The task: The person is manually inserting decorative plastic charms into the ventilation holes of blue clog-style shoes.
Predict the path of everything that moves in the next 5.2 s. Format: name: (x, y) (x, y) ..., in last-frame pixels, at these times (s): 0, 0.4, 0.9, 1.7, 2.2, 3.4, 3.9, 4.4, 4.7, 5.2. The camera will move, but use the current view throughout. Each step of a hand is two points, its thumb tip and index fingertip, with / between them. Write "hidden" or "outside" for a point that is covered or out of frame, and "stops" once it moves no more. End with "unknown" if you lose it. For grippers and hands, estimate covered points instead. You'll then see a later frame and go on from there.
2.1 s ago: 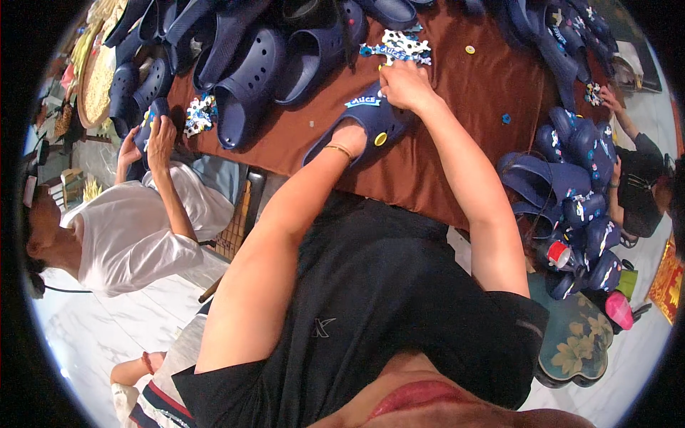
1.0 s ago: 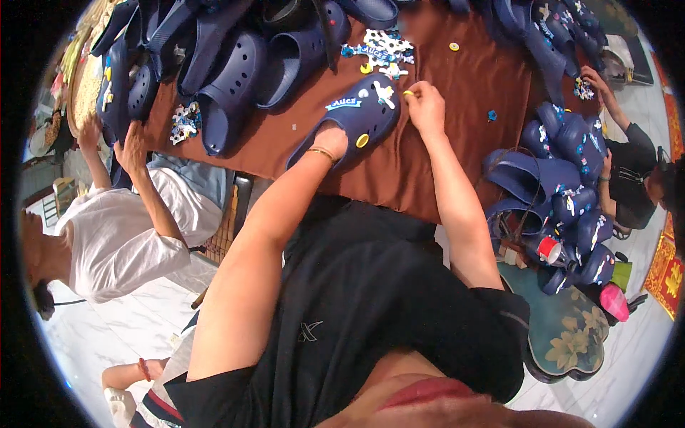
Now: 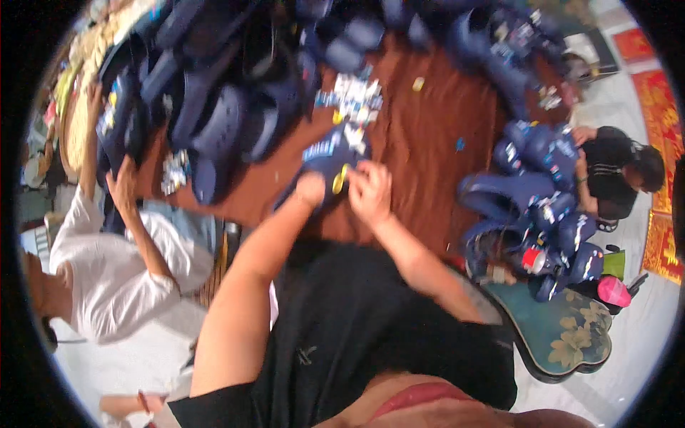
round yellow charm: (346, 170) (352, 177) (351, 176) (352, 180) stops
left hand: (293, 193)/(291, 187) (332, 181)/(330, 179) (321, 206)/(319, 204) (456, 210)/(446, 202) (453, 230)/(444, 219) (454, 229)/(438, 224) (455, 214)/(432, 204) (450, 219)/(432, 209) (440, 231)/(432, 223) (430, 213)/(434, 203)
right hand: (336, 183)/(332, 177) (398, 143)/(397, 137) (390, 142)/(391, 136) (412, 129)/(417, 121) stops

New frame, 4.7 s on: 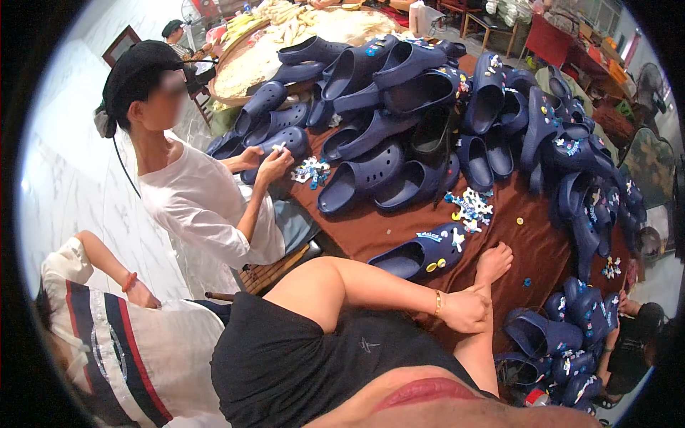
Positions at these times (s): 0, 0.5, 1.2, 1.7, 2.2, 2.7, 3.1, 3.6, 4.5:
left hand: (483, 329)/(479, 323) (480, 317)/(486, 313) (470, 318)/(491, 307) (460, 323)/(478, 318) (459, 329)/(475, 325) (461, 291)/(483, 282) (463, 270)/(469, 270) (413, 284)/(414, 285) (408, 285)/(413, 269)

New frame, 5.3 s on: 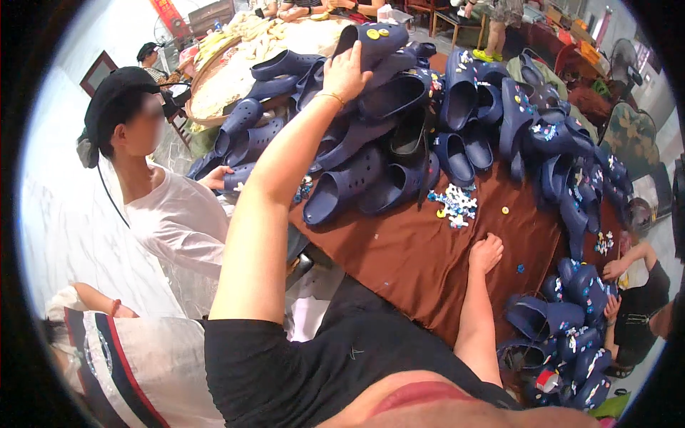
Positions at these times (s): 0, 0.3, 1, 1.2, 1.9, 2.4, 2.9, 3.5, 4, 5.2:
navy clog with yellow and white charms: (369, 43) (364, 56) hidden hidden hidden hidden hidden hidden hidden hidden
navy clog with blue charms: (578, 280) (578, 280) (578, 276) (579, 278) (424, 264) (421, 265) (420, 261) (418, 248) (415, 248) (425, 255)
blue Alice name charm: hidden hidden hidden hidden (442, 288) (440, 283) (431, 282) (437, 261) (436, 263) (443, 265)
small blue charm: hidden hidden hidden hidden hidden (442, 247) (443, 247) (492, 221) (478, 225) (478, 225)
left hand: (370, 72)/(360, 44) (363, 77)/(354, 54) (387, 263)/(389, 260) (391, 266)/(394, 262) (414, 279)/(421, 261) (416, 267)/(427, 265) (419, 264)/(420, 261) (411, 250)/(409, 252) (410, 251)/(407, 253) (420, 259)/(416, 262)
right hand: (485, 242)/(491, 235) (486, 240)/(487, 237) (599, 280)/(605, 283) (597, 308)/(600, 319) (435, 261)/(432, 257) (455, 252)/(457, 243) (439, 243)/(447, 254) (501, 220)/(490, 223) (446, 230)/(454, 232) (461, 233)/(464, 241)

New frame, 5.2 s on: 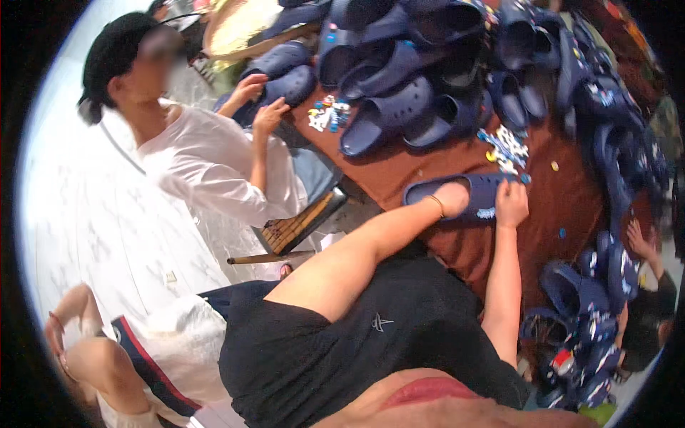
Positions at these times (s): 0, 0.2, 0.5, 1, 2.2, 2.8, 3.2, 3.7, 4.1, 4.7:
blue Alice name charm: (486, 213) (485, 215) (484, 205) (484, 213) (535, 201) stops
blue flower charm: hidden hidden hidden hidden hidden (529, 185) (506, 188) (500, 191) (504, 190) hidden
small blue charm: (525, 176) (525, 176) (525, 176) (525, 176) (525, 176) (525, 176) (525, 176) (525, 172) (524, 170) (501, 171)
left hand: (461, 203)/(457, 205) (462, 204)/(458, 205) (457, 195)/(453, 197) (454, 191)/(449, 193) (455, 191)/(452, 194) stops
right hand: (507, 181)/(510, 190) (505, 184)/(507, 196) (541, 176)/(533, 182) (478, 215)/(484, 205) (510, 203)/(519, 197) (529, 194)/(527, 192) (506, 192)/(509, 187) (501, 188)/(515, 177) (522, 175)/(525, 168) (501, 173)/(506, 167)

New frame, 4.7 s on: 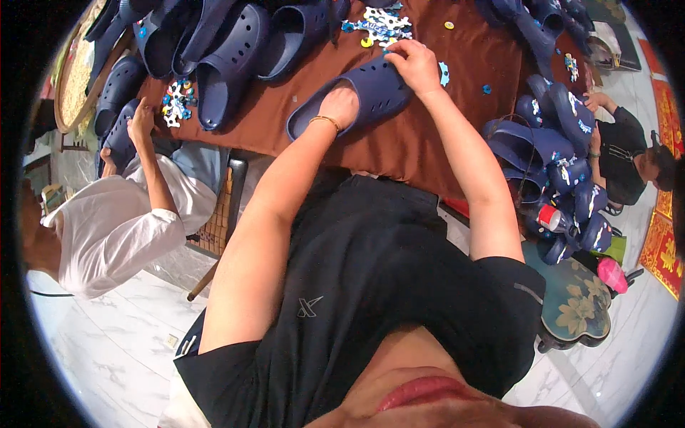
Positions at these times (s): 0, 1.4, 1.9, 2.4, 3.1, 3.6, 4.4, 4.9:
small blue charm: (387, 56) (372, 66) stops
light blue oval charm: hidden (416, 52) (393, 62) stops
small pink and blue charm: hidden hidden hidden (420, 48) (404, 91) (394, 90) stops
right hand: (389, 57)/(393, 49) (415, 54)/(418, 50) (393, 63)/(403, 51) (431, 50)/(433, 46) (410, 89)/(410, 82) (394, 90)/(406, 82) (396, 91)/(406, 85) (431, 70)/(440, 74)

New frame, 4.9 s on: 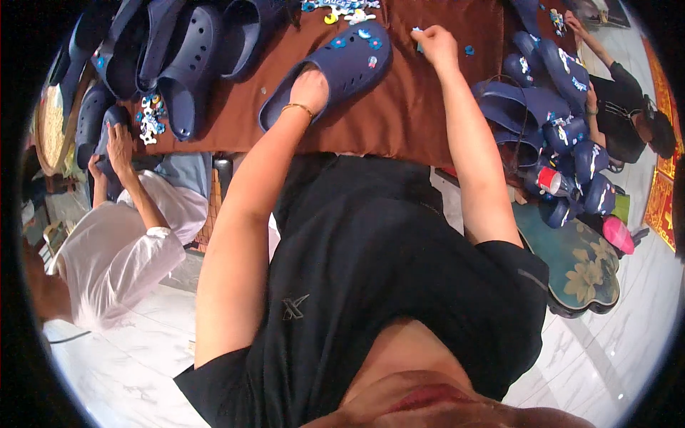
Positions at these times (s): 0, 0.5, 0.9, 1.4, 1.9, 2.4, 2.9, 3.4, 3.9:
blue Alice name charm: (418, 39) (375, 72) (353, 82) (351, 77) (356, 82) hidden hidden hidden hidden
left hand: (318, 81)/(317, 85) (320, 79)/(320, 82) (322, 80)/(321, 84) (318, 77)/(316, 80) (337, 108)/(325, 97) unknown
right hand: (405, 36)/(415, 39) (376, 71)/(378, 69) (352, 84)/(361, 91) (365, 80)/(368, 90) (388, 84)/(384, 89) (387, 84)/(385, 90) (430, 18)/(377, 25) (375, 30)/(347, 22) outside

